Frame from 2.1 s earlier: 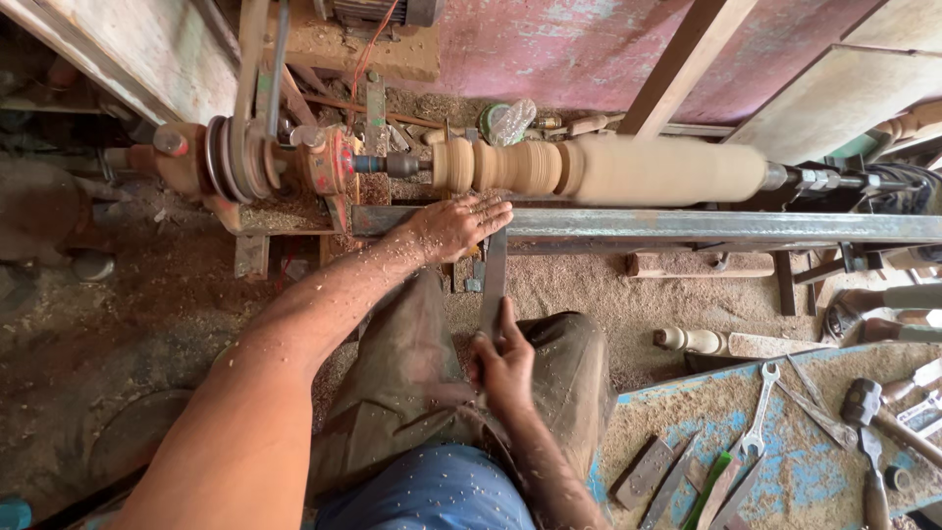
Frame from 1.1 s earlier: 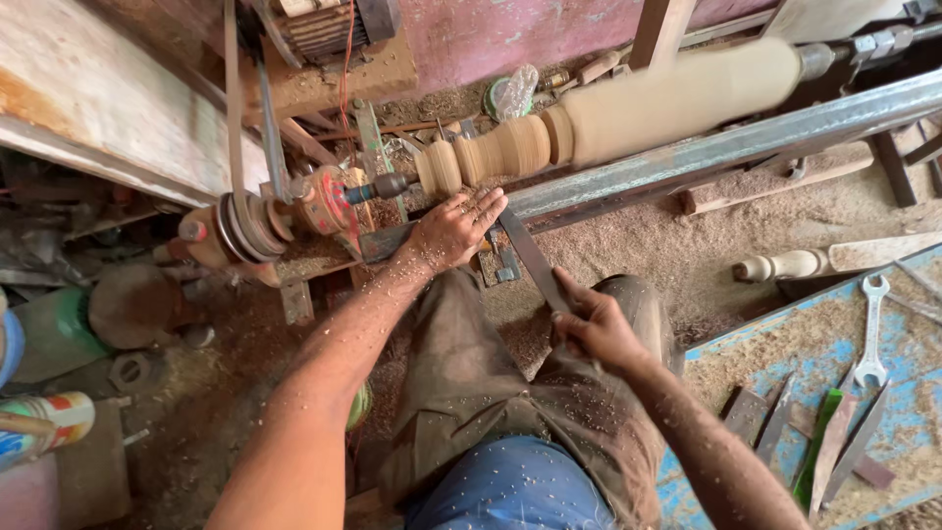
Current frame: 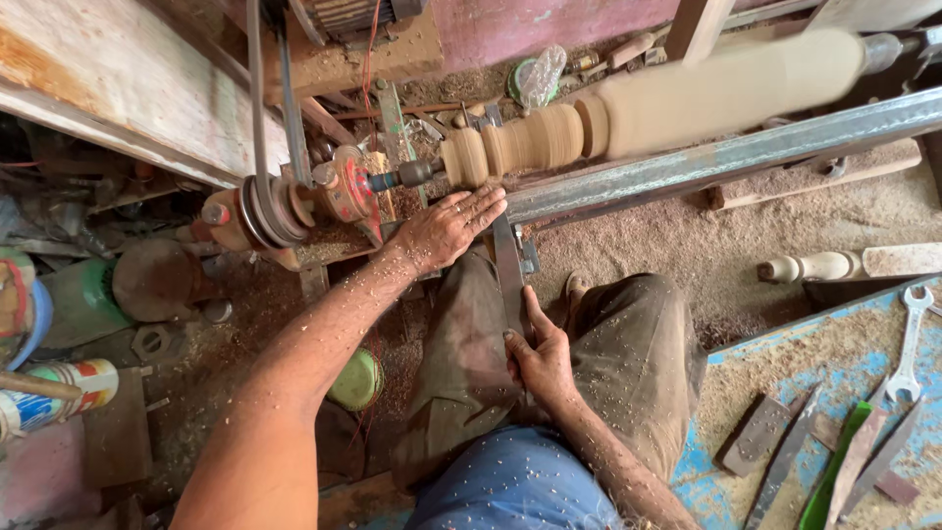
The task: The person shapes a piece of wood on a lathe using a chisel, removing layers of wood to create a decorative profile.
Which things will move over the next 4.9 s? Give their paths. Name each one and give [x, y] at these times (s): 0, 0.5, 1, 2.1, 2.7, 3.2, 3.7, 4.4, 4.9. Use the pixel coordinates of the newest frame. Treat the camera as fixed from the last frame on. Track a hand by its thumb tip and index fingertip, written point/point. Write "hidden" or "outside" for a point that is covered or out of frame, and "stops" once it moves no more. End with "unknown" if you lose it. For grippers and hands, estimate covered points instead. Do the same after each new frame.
long flat steel chisel: [509, 277] [567, 281] [600, 253] [595, 260] [581, 262] [611, 252] [599, 247] [536, 266] [548, 260]
left hand: [468, 225]/[502, 200] [517, 243]/[552, 208] [541, 207]/[590, 180] [528, 215]/[563, 199] [521, 219]/[565, 196] [555, 223]/[574, 200] [619, 286]/[625, 279] [527, 250]/[546, 199] [509, 209]/[551, 198]
right hand: [506, 335]/[528, 288] [568, 341]/[592, 289] [604, 312]/[622, 266] [617, 317]/[622, 269] [586, 322]/[602, 276] [636, 300]/[629, 251] [633, 315]/[644, 287] [523, 300]/[553, 260] [543, 302]/[568, 259]

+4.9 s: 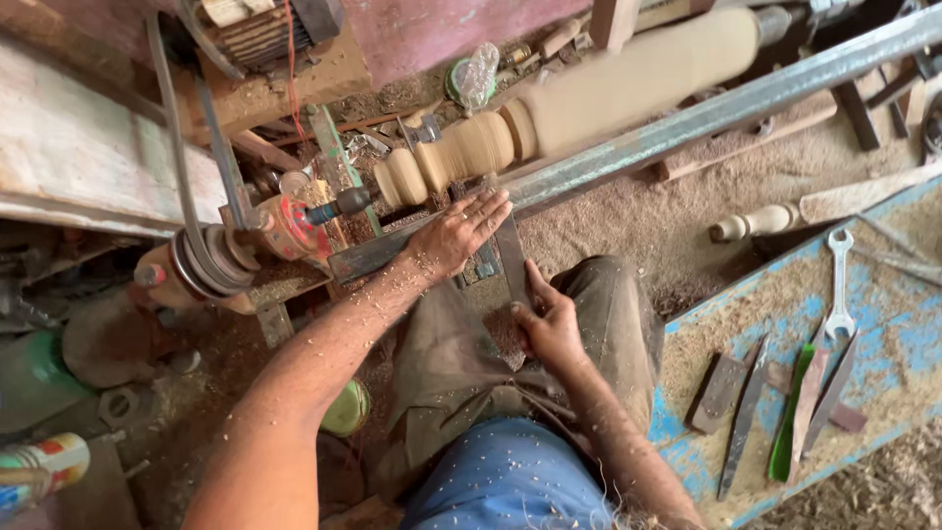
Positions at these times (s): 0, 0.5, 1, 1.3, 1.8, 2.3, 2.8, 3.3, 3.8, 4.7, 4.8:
long flat steel chisel: [514, 268] [533, 256] [561, 225] [571, 209] [558, 223] [544, 248] [524, 251] [512, 262] [500, 270] [491, 275] [479, 277]
left hand: [469, 221]/[508, 205] [461, 245]/[517, 197] [478, 219]/[528, 179] [477, 217]/[528, 176] [486, 206]/[526, 180] [500, 206]/[511, 189] [498, 210]/[509, 194] [495, 209]/[508, 197] [484, 217]/[507, 204] [471, 240]/[485, 214] [457, 251]/[470, 221]
right hand: [514, 312]/[533, 265] [539, 298]/[547, 250] [581, 261]/[570, 217] [599, 240]/[577, 197] [582, 260]/[573, 220] [553, 282]/[557, 235] [529, 294]/[545, 249] [504, 302]/[528, 257] [489, 306]/[516, 262] [482, 317]/[502, 269] [483, 328]/[500, 277]

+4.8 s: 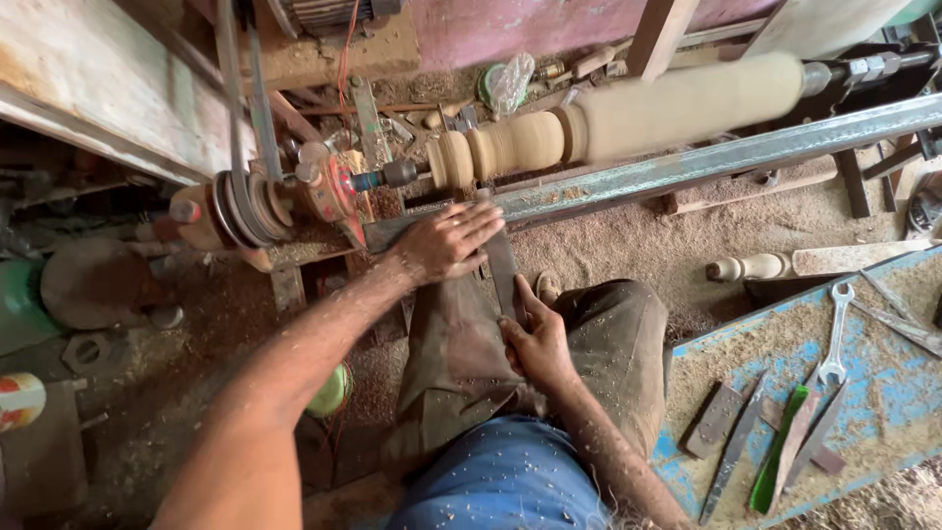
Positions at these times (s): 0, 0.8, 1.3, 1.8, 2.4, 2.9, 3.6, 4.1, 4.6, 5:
long flat steel chisel: [503, 277] [483, 284] [457, 288] [484, 280] [524, 245] [536, 215] [520, 231] [465, 277] [432, 268] [431, 268]
left hand: [483, 251]/[501, 223] [458, 239]/[477, 224] [458, 236]/[463, 226] [442, 234]/[476, 215] [436, 229]/[488, 196] [443, 228]/[489, 191] [452, 218]/[481, 199] [452, 232]/[478, 211] stops
right hand: [503, 326]/[523, 280] [478, 329]/[500, 281] [440, 330]/[474, 289] [485, 325]/[503, 279] [548, 279]/[532, 236] [562, 240]/[541, 205] [541, 263]/[532, 228] [452, 316]/[486, 272] [407, 298]/[455, 266] [405, 299]/[454, 266]

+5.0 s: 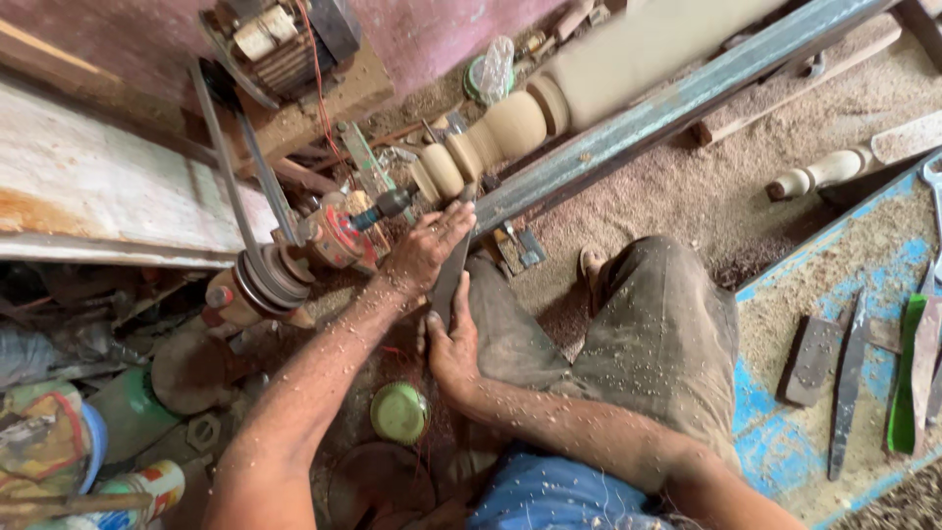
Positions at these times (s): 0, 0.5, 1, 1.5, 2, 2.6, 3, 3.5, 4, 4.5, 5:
long flat steel chisel: [446, 283] [462, 287] [486, 279] [530, 266] [613, 220] [614, 207] [616, 205] [615, 208] [620, 206] [618, 213] [626, 210]
left hand: [453, 242]/[472, 214] [456, 240]/[473, 210] [445, 244]/[480, 209] [463, 249]/[502, 208] [537, 197]/[585, 168] [528, 186]/[585, 157] [530, 185]/[590, 157] [532, 186]/[591, 156] [547, 183]/[594, 152] [558, 181]/[597, 155] [544, 179]/[607, 150]
right hand: [428, 319]/[469, 275] [451, 320]/[482, 273] [486, 319]/[505, 265] [546, 299]/[547, 249] [624, 263]/[630, 213] [625, 240]/[630, 196] [628, 245]/[631, 199] [626, 249]/[632, 202] [631, 245]/[634, 201] [623, 253]/[631, 203] [630, 247]/[636, 199]

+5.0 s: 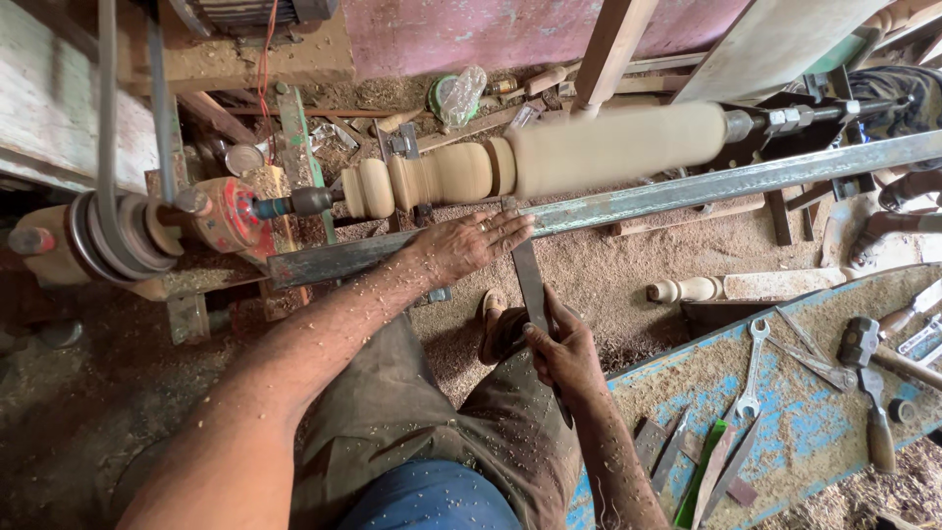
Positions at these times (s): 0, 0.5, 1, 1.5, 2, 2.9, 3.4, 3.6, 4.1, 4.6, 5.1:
long flat steel chisel: [531, 291] [526, 293] [514, 292] [538, 274] [540, 263] [513, 285] [495, 299] [489, 297] [480, 297] [469, 296] [457, 297]
left hand: [467, 232]/[532, 229] [490, 240]/[524, 228] [472, 239]/[516, 230] [446, 237]/[508, 228] [437, 235]/[502, 230] [470, 239]/[493, 234] [466, 243]/[488, 238] [465, 243]/[485, 239] [466, 246]/[483, 239] [459, 251]/[475, 239] [450, 263]/[468, 238]
right hand: [525, 331]/[543, 284] [519, 336]/[537, 290] [512, 338]/[532, 291] [547, 313]/[547, 266] [561, 303]/[548, 255] [518, 327]/[530, 283] [484, 343]/[509, 298] [476, 343]/[503, 299] [462, 344]/[492, 298] [449, 341]/[484, 296] [435, 338]/[474, 294]

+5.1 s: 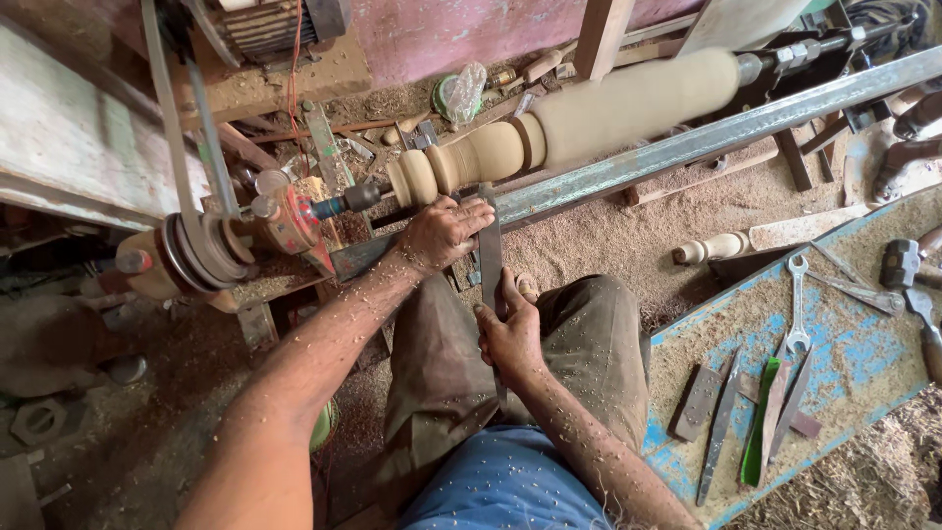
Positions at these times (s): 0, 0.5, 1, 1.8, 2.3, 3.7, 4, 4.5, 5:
long flat steel chisel: [490, 272] [486, 272] [489, 274] [508, 261] [504, 263] [493, 258] [501, 257] stops
left hand: [477, 245]/[491, 218] [467, 235]/[486, 218] [469, 243]/[482, 217] [477, 240]/[475, 215] [470, 242]/[472, 220] [463, 238]/[466, 216] stops
right hand: [477, 310]/[506, 266] [470, 307]/[499, 260] [479, 310]/[504, 264] [521, 297]/[521, 253] [520, 303]/[519, 256] [506, 297]/[510, 253] [519, 298]/[518, 252] stops

